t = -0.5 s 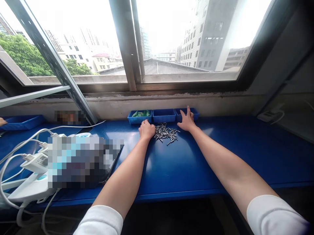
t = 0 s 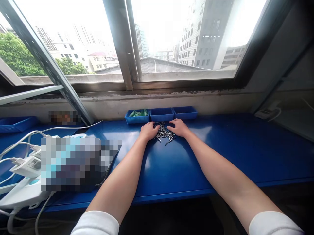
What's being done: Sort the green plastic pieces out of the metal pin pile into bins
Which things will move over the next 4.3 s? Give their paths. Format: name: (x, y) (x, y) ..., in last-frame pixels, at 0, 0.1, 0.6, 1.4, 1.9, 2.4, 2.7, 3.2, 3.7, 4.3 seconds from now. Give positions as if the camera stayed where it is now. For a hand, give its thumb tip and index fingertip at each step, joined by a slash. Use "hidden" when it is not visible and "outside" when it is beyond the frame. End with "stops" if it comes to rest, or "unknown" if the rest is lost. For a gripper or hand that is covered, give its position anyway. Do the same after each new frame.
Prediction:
small metal pin: hidden hidden hidden hidden (163, 123) (162, 121) (166, 112) (171, 111) hidden hidden
left hand: (159, 126)/(155, 124) (160, 127)/(157, 125) (161, 128)/(158, 125) (164, 125)/(164, 125) (161, 124)/(162, 125) (160, 121)/(159, 120) (156, 119)/(154, 119) (158, 120)/(156, 121) (159, 123)/(156, 124) (152, 123)/(147, 117)
right hand: (168, 127)/(169, 124) (167, 128)/(168, 126) (166, 128)/(167, 128) (163, 121)/(165, 124) (163, 120)/(165, 124) (164, 123)/(163, 121) (164, 123)/(167, 113) (165, 121)/(170, 112) (172, 121)/(176, 112) (175, 122)/(182, 112)

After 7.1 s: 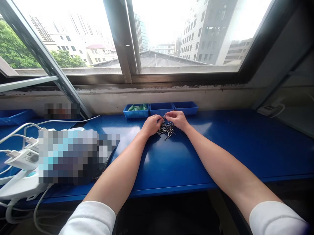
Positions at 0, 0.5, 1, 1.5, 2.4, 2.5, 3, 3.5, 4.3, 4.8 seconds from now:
small metal pin: hidden hidden hidden hidden hidden hidden (165, 117) (163, 118) (186, 103) hidden
left hand: (163, 119)/(164, 120) (161, 118)/(162, 117) (155, 118)/(155, 116) (157, 120)/(159, 120) (159, 122)/(160, 123) (159, 122)/(160, 123) (159, 120)/(160, 120) (162, 120)/(163, 121) (155, 119)/(154, 117) (158, 120)/(156, 120)
right hand: (165, 118)/(165, 115) (166, 118)/(164, 114) (166, 118)/(169, 107) (165, 121)/(165, 121) (164, 123)/(164, 125) (165, 124)/(165, 126) (168, 117)/(164, 116) (164, 116)/(165, 116) (180, 115)/(184, 103) (174, 118)/(173, 119)

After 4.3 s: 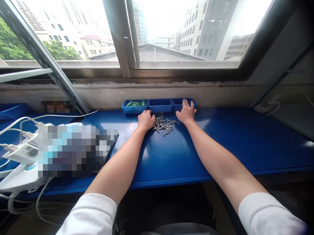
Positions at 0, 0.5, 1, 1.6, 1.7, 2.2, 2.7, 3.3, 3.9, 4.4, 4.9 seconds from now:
small metal pin: hidden hidden hidden hidden (161, 116) (161, 114) (172, 102) hidden hidden hidden hidden
left hand: (154, 115)/(152, 113) (157, 117)/(155, 116) (158, 117)/(156, 118) (159, 116)/(159, 114) (161, 117)/(162, 116) (158, 114)/(160, 116) (157, 115)/(157, 113) (157, 117)/(157, 115) (160, 119)/(159, 119) (160, 117)/(160, 116) (163, 119)/(165, 116)
right hand: (178, 111)/(183, 100) (173, 114)/(172, 115) (167, 120)/(169, 121) (163, 116)/(163, 117) (163, 115)/(162, 115) (164, 114)/(164, 113) (171, 110)/(172, 102) (175, 113)/(179, 104) (163, 121)/(166, 120) (165, 113)/(166, 113) (161, 115)/(163, 112)

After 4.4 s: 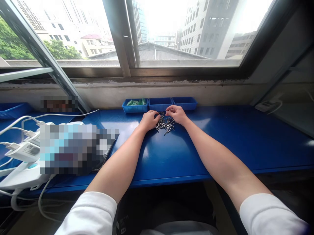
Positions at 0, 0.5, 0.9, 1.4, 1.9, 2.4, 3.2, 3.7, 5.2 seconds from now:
small metal pin: (165, 112) (161, 115) (162, 114) (163, 104) hidden hidden hidden hidden hidden
left hand: (160, 115)/(160, 115) (163, 118)/(165, 115) (162, 115)/(163, 116) (160, 113)/(156, 108) (159, 115)/(156, 111) (160, 117)/(160, 119) (161, 118)/(163, 120) (161, 119)/(163, 119) (167, 118)/(165, 117)
right hand: (165, 112)/(167, 111) (161, 114)/(163, 111) (162, 113)/(163, 113) (164, 111)/(164, 105) (164, 112)/(168, 104) (162, 120)/(161, 118) (164, 121)/(163, 120) (164, 121)/(165, 121) (164, 108)/(167, 108)

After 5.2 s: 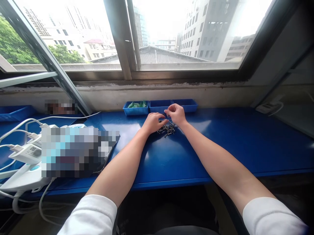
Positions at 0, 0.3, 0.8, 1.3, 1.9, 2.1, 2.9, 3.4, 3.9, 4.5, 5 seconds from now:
small metal pin: hidden hidden hidden hidden hidden hidden hidden (166, 116) (166, 114) (164, 113) (189, 101)
left hand: (167, 120)/(166, 119) (166, 117)/(165, 120) (160, 115)/(161, 116) (158, 115)/(157, 113) (159, 118)/(159, 118) (160, 118)/(160, 118) (164, 121)/(165, 121) (164, 121)/(166, 119) (163, 116)/(164, 115) (161, 115)/(162, 113) (156, 115)/(156, 112)
right hand: (165, 110)/(168, 110) (162, 111)/(166, 111) (162, 115)/(161, 113) (166, 114)/(168, 104) (166, 116)/(170, 105) (167, 115)/(169, 107) (166, 120)/(165, 122) (168, 116)/(167, 117) (168, 109)/(171, 118) (167, 113)/(166, 112) (182, 111)/(187, 102)

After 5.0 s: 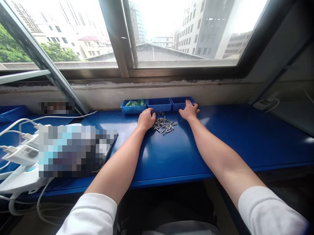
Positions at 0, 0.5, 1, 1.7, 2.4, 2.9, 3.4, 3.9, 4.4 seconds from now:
left hand: (154, 113)/(154, 110) (155, 115)/(155, 113) (156, 116)/(155, 115) (157, 116)/(156, 117) (155, 114)/(155, 112) (144, 112)/(139, 104) (145, 112)/(138, 103) (161, 115)/(163, 117) (158, 113)/(160, 115)
right hand: (180, 109)/(185, 100) (178, 112)/(182, 102) (176, 113)/(182, 101) (174, 113)/(179, 101) (166, 117)/(162, 117) (165, 116)/(165, 117) (164, 111)/(167, 119) (164, 108)/(166, 117) (163, 112)/(163, 112)

